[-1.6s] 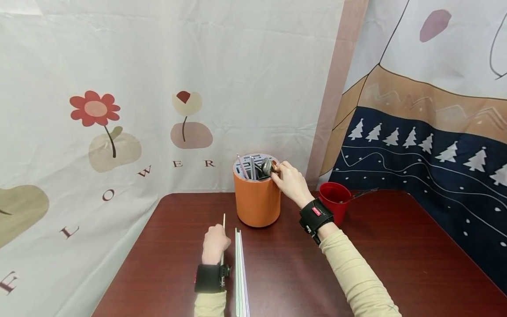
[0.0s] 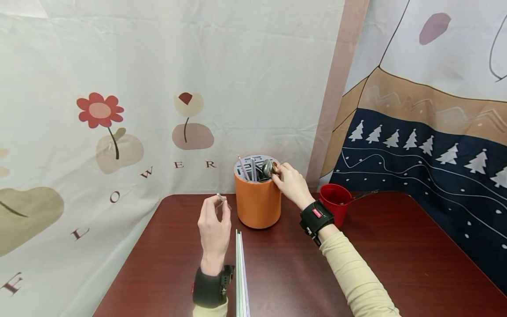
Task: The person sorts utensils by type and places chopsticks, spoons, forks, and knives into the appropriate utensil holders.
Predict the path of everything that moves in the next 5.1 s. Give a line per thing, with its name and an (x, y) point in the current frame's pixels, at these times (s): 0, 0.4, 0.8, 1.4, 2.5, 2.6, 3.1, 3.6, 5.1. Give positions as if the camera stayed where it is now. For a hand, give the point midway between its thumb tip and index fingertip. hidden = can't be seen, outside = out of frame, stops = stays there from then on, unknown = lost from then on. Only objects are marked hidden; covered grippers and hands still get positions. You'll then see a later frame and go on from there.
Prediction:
pale green straw: (220, 197) (226, 201) (226, 202) (229, 177) (241, 163) (242, 162) hidden hidden hidden
left hand: (225, 201) (225, 201) (225, 204) (230, 177) (250, 169) (252, 173) (252, 180) (247, 199) (234, 254)

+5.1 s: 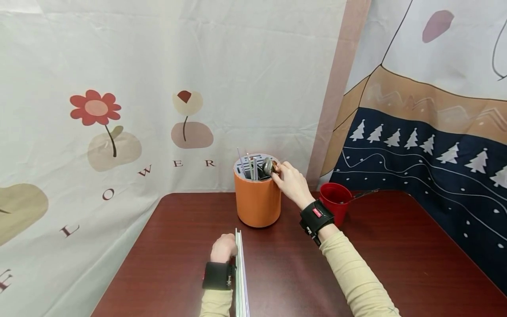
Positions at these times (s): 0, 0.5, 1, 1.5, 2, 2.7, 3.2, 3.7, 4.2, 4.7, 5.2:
pale green straw: (237, 275) (241, 275) (235, 264) (225, 238) (224, 218) (221, 202) (225, 196) (228, 199) (238, 204) (243, 205) (239, 189)
left hand: (234, 254) (237, 254) (234, 252) (225, 237) (220, 222) (220, 209) (222, 202) (225, 201) (228, 204) (229, 209) (233, 189)

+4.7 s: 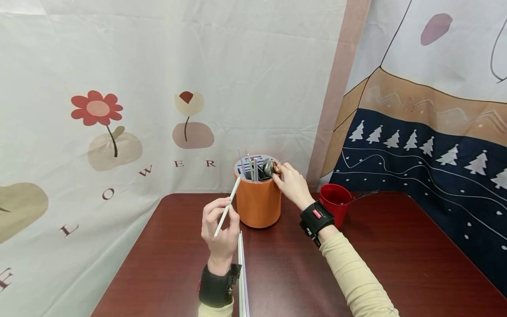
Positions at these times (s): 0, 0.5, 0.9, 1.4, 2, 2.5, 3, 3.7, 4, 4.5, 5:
pale green straw: (227, 206) (231, 188) (231, 170) (243, 165) (245, 165) hidden hidden hidden hidden hidden hidden
left hand: (227, 209) (231, 189) (235, 170) (247, 169) (250, 174) (251, 178) (247, 196) (231, 241) (235, 258) stops

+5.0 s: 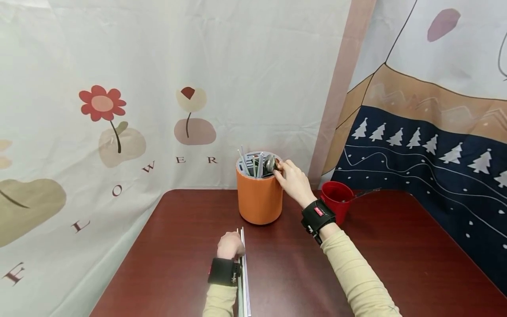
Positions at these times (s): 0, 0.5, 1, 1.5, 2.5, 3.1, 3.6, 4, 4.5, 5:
light green straw: (240, 271) (229, 238) (227, 202) (218, 190) (238, 153) (245, 161) stops
left hand: (239, 255) (228, 224) (226, 200) (218, 190) (241, 154) (249, 168) (242, 198) (242, 238) (246, 255) (241, 257)

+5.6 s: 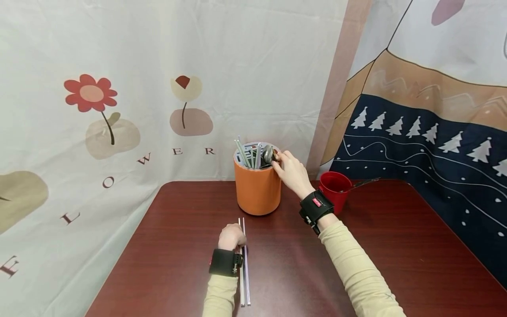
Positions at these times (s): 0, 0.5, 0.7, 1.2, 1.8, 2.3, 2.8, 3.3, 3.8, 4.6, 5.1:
pale pink straw: (241, 262) (233, 232) (233, 214) (227, 189) (231, 166) (241, 151) stops
left hand: (241, 247) (232, 221) (231, 209) (228, 191) (233, 167) (245, 155) (246, 159) (248, 165) (243, 202) (245, 233) (246, 230)

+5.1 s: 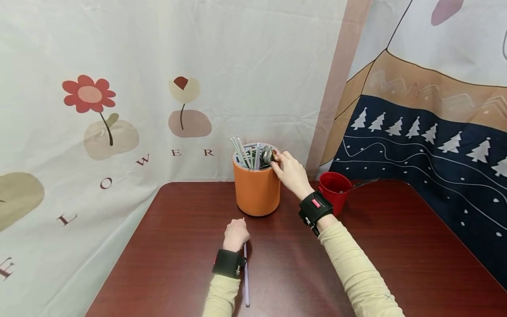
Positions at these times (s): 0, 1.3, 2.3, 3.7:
lavender straw: (246, 262) (235, 187) (242, 160) (243, 153)
left hand: (247, 231) (233, 188) (242, 161) (248, 170)

